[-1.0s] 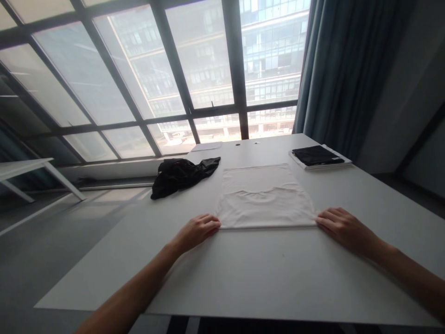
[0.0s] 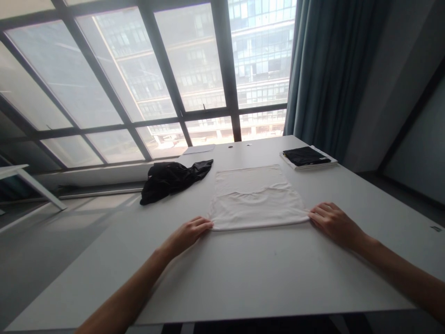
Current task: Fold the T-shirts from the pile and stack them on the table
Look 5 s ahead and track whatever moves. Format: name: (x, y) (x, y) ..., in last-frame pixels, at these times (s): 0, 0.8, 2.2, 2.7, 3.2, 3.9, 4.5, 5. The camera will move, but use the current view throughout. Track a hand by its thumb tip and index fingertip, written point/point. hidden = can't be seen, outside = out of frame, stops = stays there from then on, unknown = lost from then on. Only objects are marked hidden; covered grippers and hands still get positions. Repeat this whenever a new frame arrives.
white T-shirt: (256, 199) (258, 208) (255, 191) (254, 196) (254, 194) stops
left hand: (208, 229)/(216, 228) (202, 239)/(210, 242) (207, 177)/(206, 174) (223, 184)/(219, 185) (221, 180)/(220, 179) (223, 179)/(222, 175) (241, 191)/(243, 185) (232, 191)/(233, 184)
right hand: (313, 219)/(309, 221) (328, 222)/(322, 226) (295, 163)/(295, 163) (278, 175)/(282, 176) unknown

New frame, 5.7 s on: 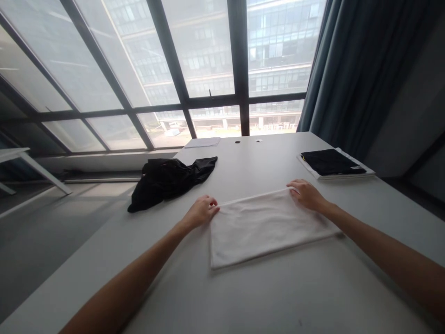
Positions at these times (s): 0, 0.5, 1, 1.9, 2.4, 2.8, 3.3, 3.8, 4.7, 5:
white T-shirt: (268, 227) (269, 227) (268, 223) (265, 223) (265, 222) (266, 216) (264, 222) (269, 218) stops
left hand: (219, 206)/(217, 207) (221, 203)/(217, 205) (221, 199)/(216, 202) (240, 216)/(237, 198) unknown
right hand: (291, 190)/(287, 188) (290, 187)/(293, 190) (294, 185)/(296, 188) (282, 196)/(278, 187) (285, 191)/(282, 182) (267, 212)/(265, 198) (285, 192)/(287, 181) (308, 174)/(310, 166) (302, 209)/(299, 195) (298, 215)/(295, 203)

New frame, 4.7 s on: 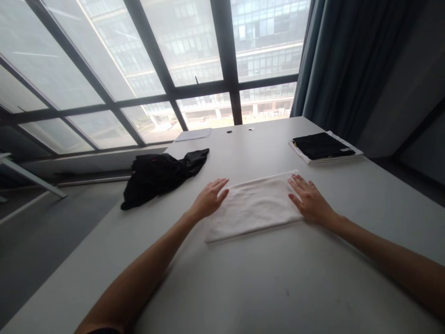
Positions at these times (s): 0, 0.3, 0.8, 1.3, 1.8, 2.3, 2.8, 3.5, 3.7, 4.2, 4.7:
white T-shirt: (256, 207) (257, 206) (256, 206) (258, 208) (255, 210) (240, 220) (242, 225) (253, 229) stops
left hand: (229, 194)/(230, 183) (232, 209)/(233, 196) (223, 195)/(225, 183) (230, 195)/(237, 186) (232, 208)/(240, 196) (246, 199)/(251, 184) (249, 197)/(254, 187) (238, 191)/(238, 181) (240, 198)/(240, 185) (250, 233)/(253, 211) (252, 250)/(257, 222)
right hand: (290, 194)/(288, 181) (288, 200)/(285, 189) (288, 200)/(285, 189) (287, 206)/(282, 191) (282, 206)/(279, 192) (272, 181)/(275, 171) (262, 184)/(266, 173) (249, 182)/(247, 172) (250, 185)/(249, 174) (253, 216)/(249, 200) (261, 235)/(252, 215)

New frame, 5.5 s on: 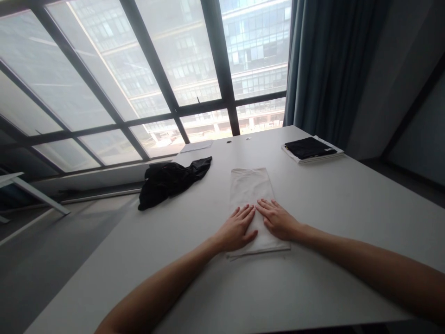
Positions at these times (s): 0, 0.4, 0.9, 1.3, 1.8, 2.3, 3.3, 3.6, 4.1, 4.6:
left hand: (258, 232)/(258, 209) (246, 268)/(255, 234) (229, 250)/(239, 248) (229, 262)/(234, 256) (229, 255)/(232, 254) (221, 254)/(223, 257) (228, 260)/(235, 252) (225, 253)/(230, 255) (228, 252)/(230, 251) (224, 248)/(235, 243)
right hand: (265, 218)/(254, 204) (266, 219)/(254, 215) (281, 248)/(283, 249) (282, 245)/(285, 250) (281, 244)/(286, 251) (283, 242)/(286, 248) (288, 248)/(290, 253) (288, 245)/(284, 248) (293, 241)/(280, 245) (293, 241)/(288, 245)

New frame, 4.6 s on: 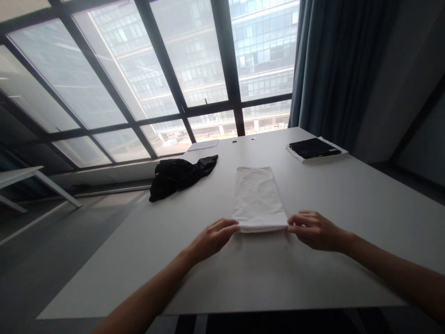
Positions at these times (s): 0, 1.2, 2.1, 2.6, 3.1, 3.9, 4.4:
left hand: (230, 234)/(240, 230) (236, 233)/(240, 223) (241, 178)/(240, 179) (241, 174)/(240, 175) (236, 173)/(238, 172) (230, 182)/(230, 184) (248, 186)/(246, 177)
right hand: (295, 230)/(290, 234) (300, 224)/(297, 223) (267, 176)/(266, 175) (266, 173)/(266, 172) (264, 173)/(260, 171) (257, 183)/(255, 176) (259, 181)/(257, 173)

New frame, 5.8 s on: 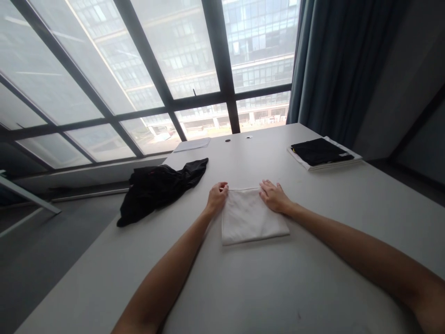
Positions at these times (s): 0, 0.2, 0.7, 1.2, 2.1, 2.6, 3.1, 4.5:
left hand: (226, 186)/(229, 184) (228, 189)/(229, 190) (225, 190)/(227, 189) (244, 200)/(247, 191) (248, 203)/(248, 192) (228, 221)/(227, 220) (256, 269)/(265, 246) (261, 239)/(263, 219)
right hand: (260, 190)/(258, 182) (265, 186)/(264, 183) (265, 187)/(261, 186) (249, 207)/(247, 192) (261, 190)/(258, 183) (281, 197)/(279, 196) (279, 195)/(275, 189) (255, 193)/(251, 189)

